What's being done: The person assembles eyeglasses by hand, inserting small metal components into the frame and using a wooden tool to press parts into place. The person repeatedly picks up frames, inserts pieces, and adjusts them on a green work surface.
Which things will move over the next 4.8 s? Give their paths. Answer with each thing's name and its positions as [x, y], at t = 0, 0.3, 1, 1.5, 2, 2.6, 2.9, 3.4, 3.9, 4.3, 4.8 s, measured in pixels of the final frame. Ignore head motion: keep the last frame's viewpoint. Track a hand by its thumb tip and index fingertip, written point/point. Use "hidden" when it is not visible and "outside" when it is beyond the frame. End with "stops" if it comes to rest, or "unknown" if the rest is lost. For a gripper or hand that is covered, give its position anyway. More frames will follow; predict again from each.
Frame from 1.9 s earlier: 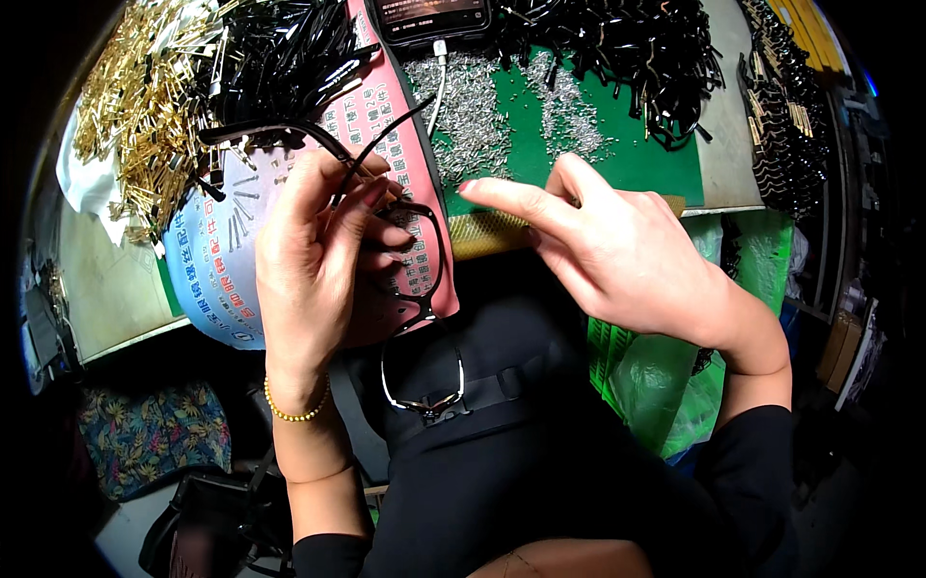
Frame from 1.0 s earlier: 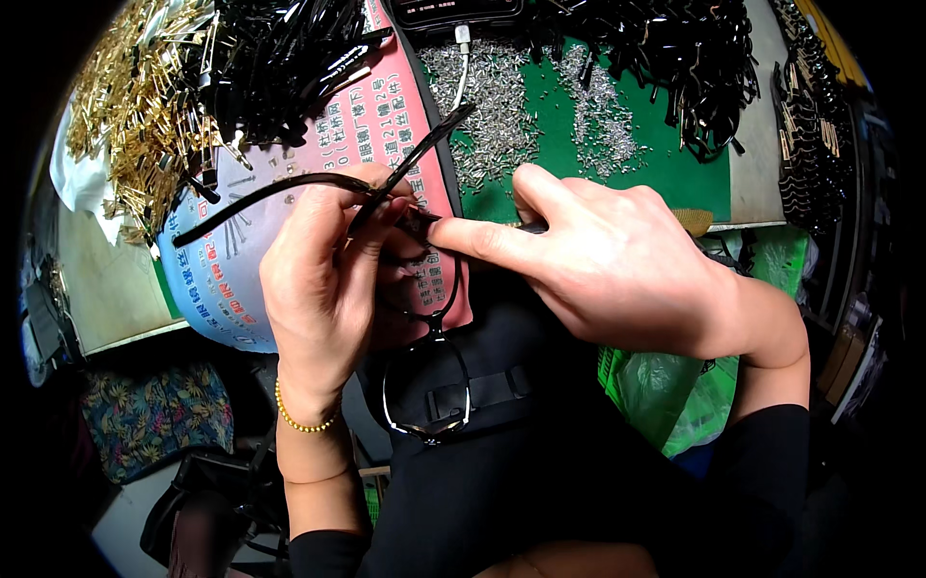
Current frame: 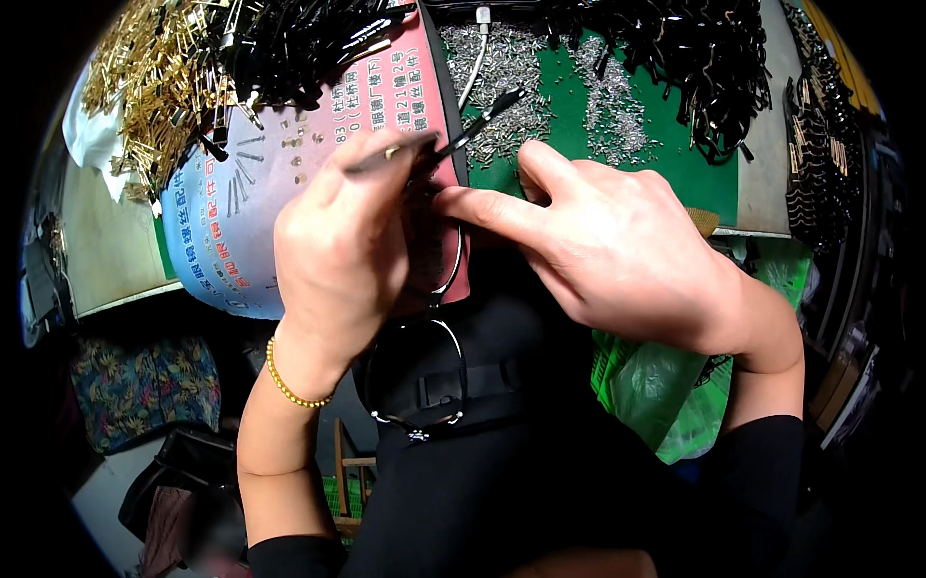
black eyeglass frame: [433, 305] [428, 299] [434, 301] [440, 299] [435, 302] [418, 152] [402, 158] [402, 158] [397, 111] stops
black and gold temple arm: [388, 153] [346, 55] [330, 56] [326, 59] [351, 58] outside outside outside outside outside outside
black and gold temple arm: [451, 144] [408, 112] [402, 110] [396, 103] [417, 115] [312, 12] [151, 105] [210, 224] [323, 347] [308, 341] [278, 250]
black electric screwdriver: [515, 212] [508, 214] [531, 203] [531, 205] [605, 197] [567, 174] hidden hidden hidden hidden hidden
left hand: [387, 183]/[400, 158] [400, 167]/[404, 153] [400, 160]/[405, 142] [397, 156]/[399, 141] [404, 165]/[404, 152] [337, 43]/[351, 18] [171, 136]/[219, 66] [282, 223]/[280, 209] [406, 258]/[382, 253] [403, 255]/[384, 251] [374, 255]/[386, 237]
right hand: [540, 234]/[464, 198] [543, 219]/[459, 171] [535, 229]/[445, 179] [533, 229]/[442, 179] [516, 205]/[449, 167] [591, 192]/[558, 143] [595, 211]/[550, 160] [590, 206]/[535, 151] [530, 262]/[448, 218] [530, 261]/[450, 224] [535, 262]/[458, 231]

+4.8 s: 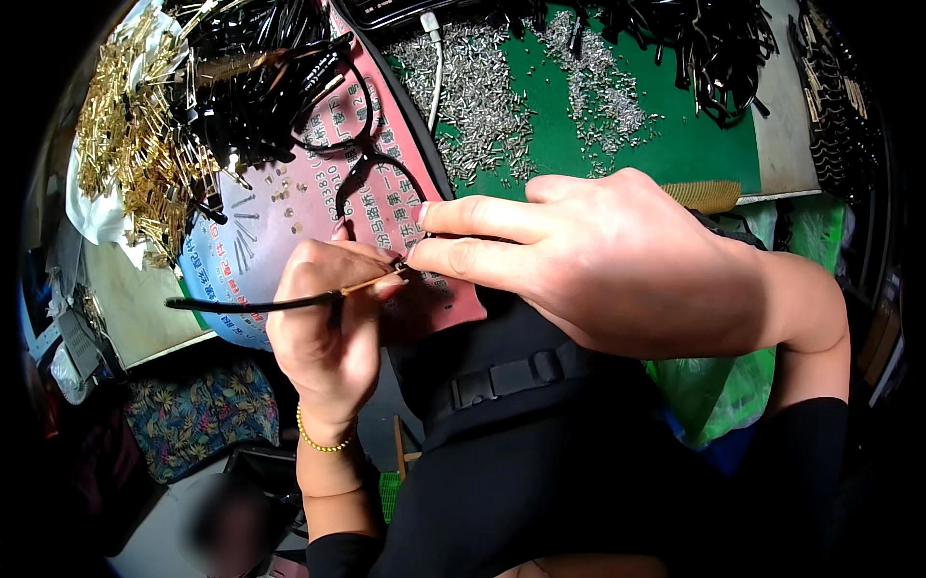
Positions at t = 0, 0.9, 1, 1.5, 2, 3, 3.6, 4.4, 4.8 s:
black eyeglass frame: [368, 149] [361, 150] [363, 152] [352, 157] [244, 235] [147, 344] stops
black and gold temple arm: [188, 72] [156, 86] [156, 88] [173, 96] [132, 216] [124, 334] stops
black and gold temple arm: [289, 303] [361, 404] [354, 393] [335, 364] hidden hidden hidden hidden hidden
black electric screwdriver: hidden [641, 192] [640, 192] [666, 232] [692, 211] [732, 176] [718, 210] [630, 283] [640, 308]
black temple arm: hidden hidden hidden hidden hidden [695, 162] [674, 187] [552, 274] [563, 313]
gold metal hinge piece: hidden hidden hidden hidden hidden [129, 180] [161, 207] [478, 275] [516, 314]
left hand: [382, 287]/[385, 274] [396, 287]/[387, 288] [387, 290]/[375, 294] [385, 269]/[366, 260] [128, 283]/[133, 285] [133, 181]/[130, 170] [162, 228]/[147, 213] [425, 276]/[405, 268] [470, 314]/[442, 304]
right hand: [541, 273]/[454, 256] [523, 274]/[451, 252] [519, 273]/[449, 245] [528, 273]/[526, 236] [749, 102]/[753, 72] [681, 175]/[697, 175] [669, 218]/[648, 156] [567, 290]/[550, 260] [573, 329]/[590, 300]

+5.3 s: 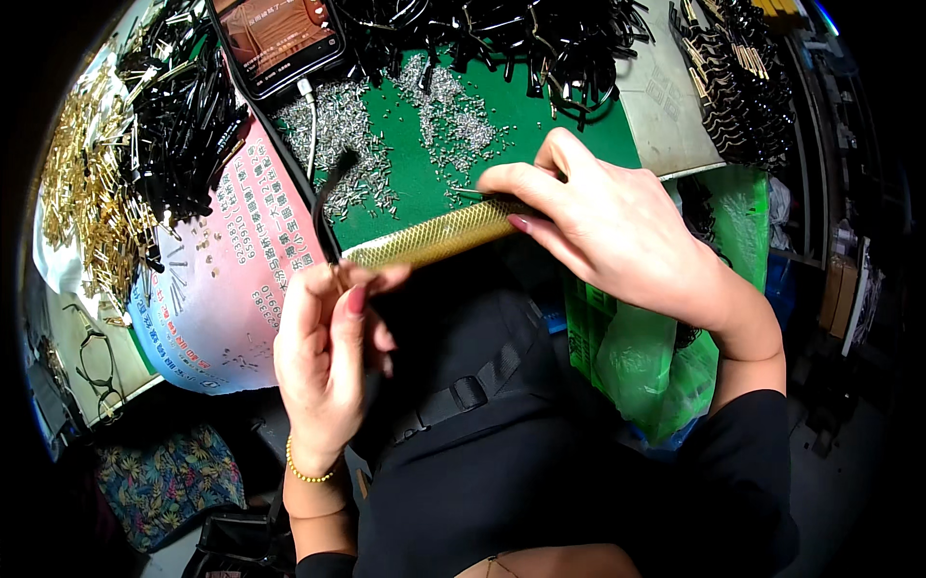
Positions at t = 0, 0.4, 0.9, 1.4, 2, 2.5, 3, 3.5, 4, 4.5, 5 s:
black electric screwdriver: [528, 211] [517, 218] [501, 229] [545, 306] [412, 218] [295, 148] [616, 166] [600, 168] [477, 241] [252, 239] [328, 199]
black temple arm: [321, 210] [367, 155] [361, 163] [402, 173] [175, 230] [98, 270] [97, 260] [150, 248] [150, 330] [165, 341] [174, 353]
black temple arm: hidden hidden hidden hidden hidden hidden hidden hidden [448, 222] [201, 224] [257, 199]
gold metal hinge piece: [343, 275] [392, 233] [366, 237] hidden hidden hidden hidden hidden hidden hidden hidden
gold metal hinge piece: hidden hidden hidden hidden hidden hidden [116, 224] [129, 237] [148, 252] [173, 272] [234, 273]
left hand: [354, 290]/[362, 269] [404, 246]/[405, 221] [376, 248]/[389, 227] [392, 255]/[384, 222] [140, 350]/[133, 332] [114, 269]/[130, 283] [115, 247]/[115, 229] [143, 248]/[125, 231] [172, 253]/[176, 219] [178, 293]/[169, 259] [154, 312]/[155, 312]
right hand: [536, 216]/[502, 178] [526, 215]/[478, 182] [496, 238]/[437, 198] [458, 266]/[419, 221] [254, 145]/[242, 131] [265, 206]/[258, 173] [582, 168]/[584, 162] [562, 171]/[570, 166] [414, 277]/[398, 239] [228, 260]/[251, 235] [278, 248]/[306, 215]

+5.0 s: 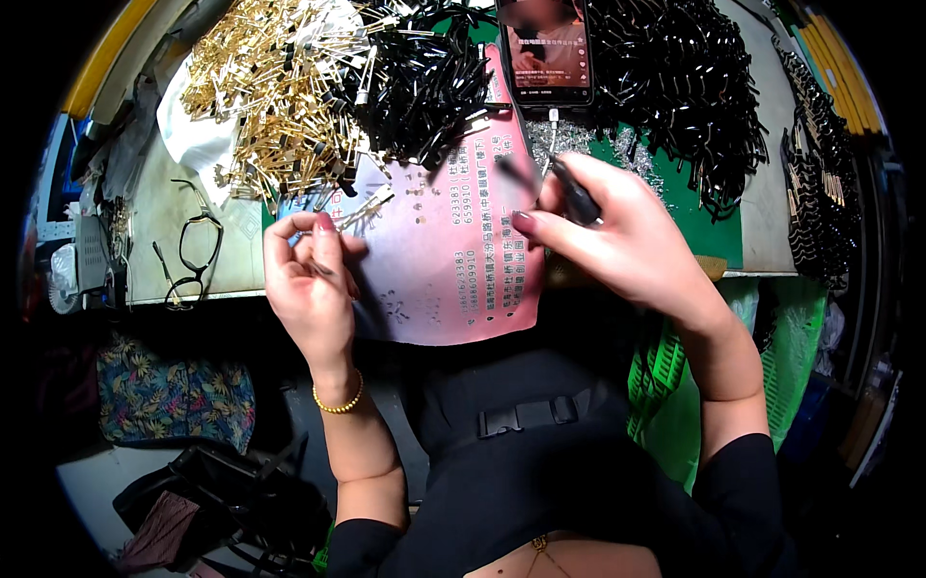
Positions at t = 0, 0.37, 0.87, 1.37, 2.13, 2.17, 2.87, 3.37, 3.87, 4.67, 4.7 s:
black electric screwdriver: [582, 205] [685, 276] [681, 290] [666, 265] [643, 248] [642, 248] [656, 265] [676, 334] [770, 171] [595, 280] [559, 279]
black temple arm: [321, 269] [433, 354] [555, 364] [501, 298] [500, 287] [500, 286] [509, 282] [562, 335] [376, 261] [350, 325] [368, 312]
black temple arm: [521, 178] [677, 245] [666, 253] [558, 190] [548, 183] [548, 180] [557, 179] [577, 206] [378, 168] [292, 217] [320, 192]
gold metal hinge piece: [456, 224] [510, 248] [599, 288] [556, 255] [544, 244] [545, 242] [550, 239] hidden hidden hidden hidden
left hand: [322, 222]/[318, 224] [481, 268]/[492, 249] [580, 295]/[582, 286] [555, 268]/[563, 244] [549, 257]/[554, 238] [550, 255]/[555, 237] [551, 252]/[560, 234] [547, 260]/[554, 229] [428, 228]/[437, 205] [406, 249]/[407, 204] [424, 242]/[428, 203]
right hand: [526, 221]/[555, 208] [630, 264]/[644, 253] [636, 260]/[641, 265] [673, 273]/[656, 239] [665, 269]/[639, 233] [664, 268]/[639, 232] [648, 271]/[620, 231] [631, 279]/[597, 250] [757, 173]/[767, 169] [567, 271]/[579, 254] [552, 283]/[562, 262]

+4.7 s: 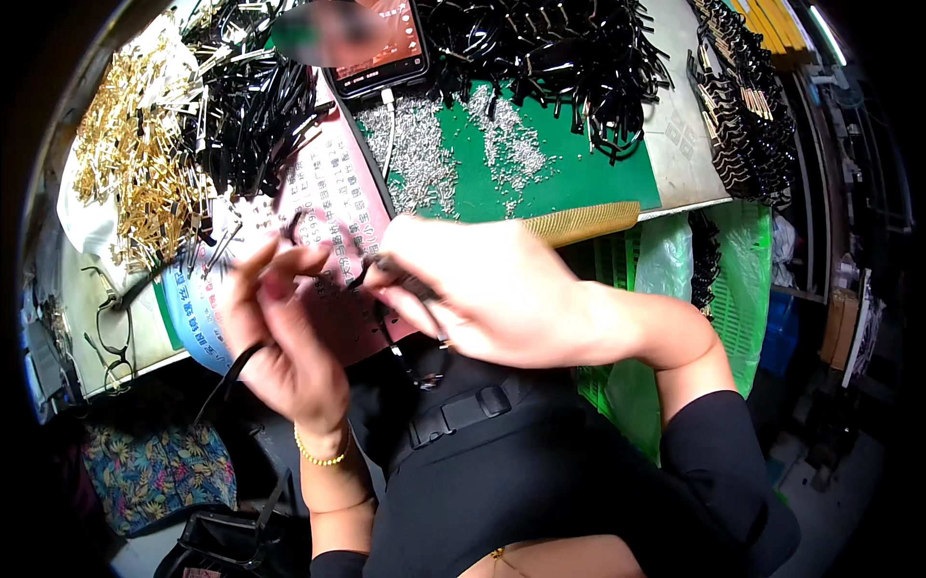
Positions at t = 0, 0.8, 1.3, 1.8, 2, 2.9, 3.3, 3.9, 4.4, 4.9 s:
black electric screwdriver: [412, 282] hidden hidden [460, 236] [461, 236] [510, 210] [534, 198] [501, 248] hidden hidden
black temple arm: [236, 368] [215, 297] [256, 205] [274, 218] [274, 213] [280, 208] [295, 200] [225, 255] [176, 304] [353, 445]
black temple arm: [162, 267] [181, 178] [245, 168] [264, 172] [253, 185] [268, 153] [288, 146] [257, 111] [230, 80] [230, 80]
black eyeglass frame: [362, 280] [364, 263] [383, 325] [393, 330] [396, 331] [393, 326] [396, 329] [343, 219] stops
gold metal hinge piece: hidden hidden hidden hidden hidden hidden hidden hidden [233, 289] [363, 376]
gold metal hinge piece: hidden [248, 207] [289, 207] [325, 208] [322, 211] [330, 199] [338, 198] [286, 116] stops
left hand: [267, 283]/[265, 240] [267, 217]/[280, 180] [315, 218]/[318, 197] [322, 224]/[324, 208] [324, 231]/[328, 222] [331, 221]/[332, 204] [335, 222]/[338, 203] [249, 125]/[250, 90] [184, 301]/[179, 273] [372, 344]/[357, 348]
right hand: [406, 288]/[411, 262] [523, 241]/[466, 211] [524, 247]/[447, 210] [480, 260]/[390, 245] [479, 260]/[396, 244] [446, 249]/[367, 226] [427, 234]/[381, 205] [502, 262]/[467, 206] [509, 234]/[465, 205] [504, 229]/[450, 195]

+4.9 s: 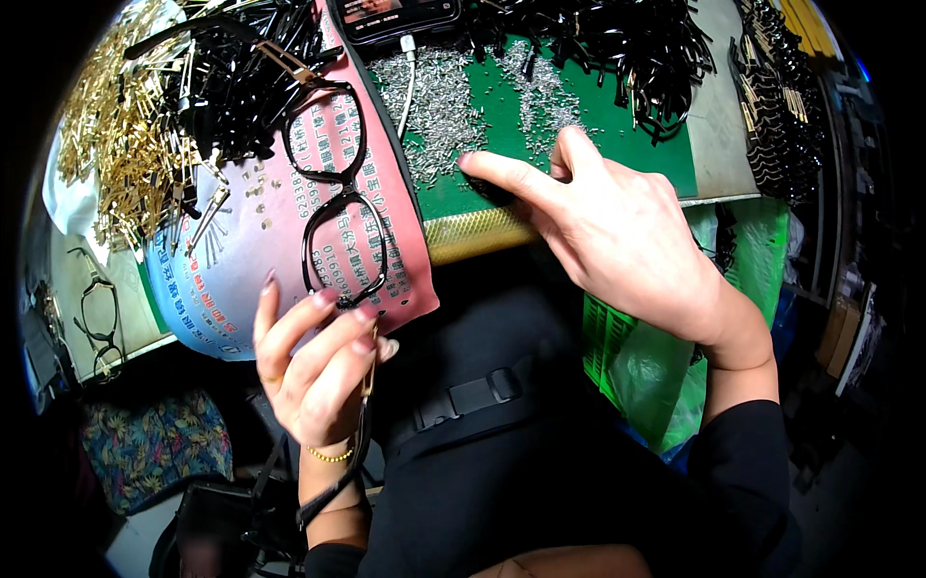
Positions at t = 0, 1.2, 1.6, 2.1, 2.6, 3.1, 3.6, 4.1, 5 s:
black eyeglass frame: [107, 341] [107, 341] [107, 341] [107, 341] [107, 341] [80, 346] [89, 333] stops
black electric screwdriver: hidden [620, 216] [617, 213] [602, 197] [528, 224] [552, 209] [694, 170] [683, 75] [698, 127]
black temple arm: [359, 448] [341, 409] [292, 395] [313, 388] hidden hidden hidden hidden hidden
black temple arm: [220, 22] [189, 36] [172, 41] [187, 28] [66, 240] hidden hidden hidden hidden
black eyeglass frame: [349, 186] [346, 152] [344, 152] [355, 145] [184, 431] [76, 357] [88, 316] stops
gold metal hinge piece: [370, 368] [364, 285] [353, 300] [355, 294] hidden hidden hidden hidden hidden
gold metal hinge piece: [287, 61] [263, 45] [254, 46] [266, 35] [141, 296] hidden hidden hidden hidden
gold metal hinge piece: hidden hidden hidden hidden hidden hidden [182, 189] [221, 205] [272, 190]
left hand: [380, 330]/[364, 338] [356, 282]/[351, 286] [343, 277]/[349, 273] [359, 280]/[353, 280] [261, 460]/[224, 410] [81, 253]/[63, 265] [186, 207]/[174, 183] [224, 237]/[228, 224] [272, 221]/[275, 200]
right hand: [539, 205]/[480, 161] [496, 266]/[415, 252] [497, 264]/[413, 253] [454, 263]/[407, 233] [491, 243]/[463, 216] [532, 177]/[498, 206] [672, 160]/[666, 154] [680, 85]/[685, 71] [680, 134]/[680, 119]

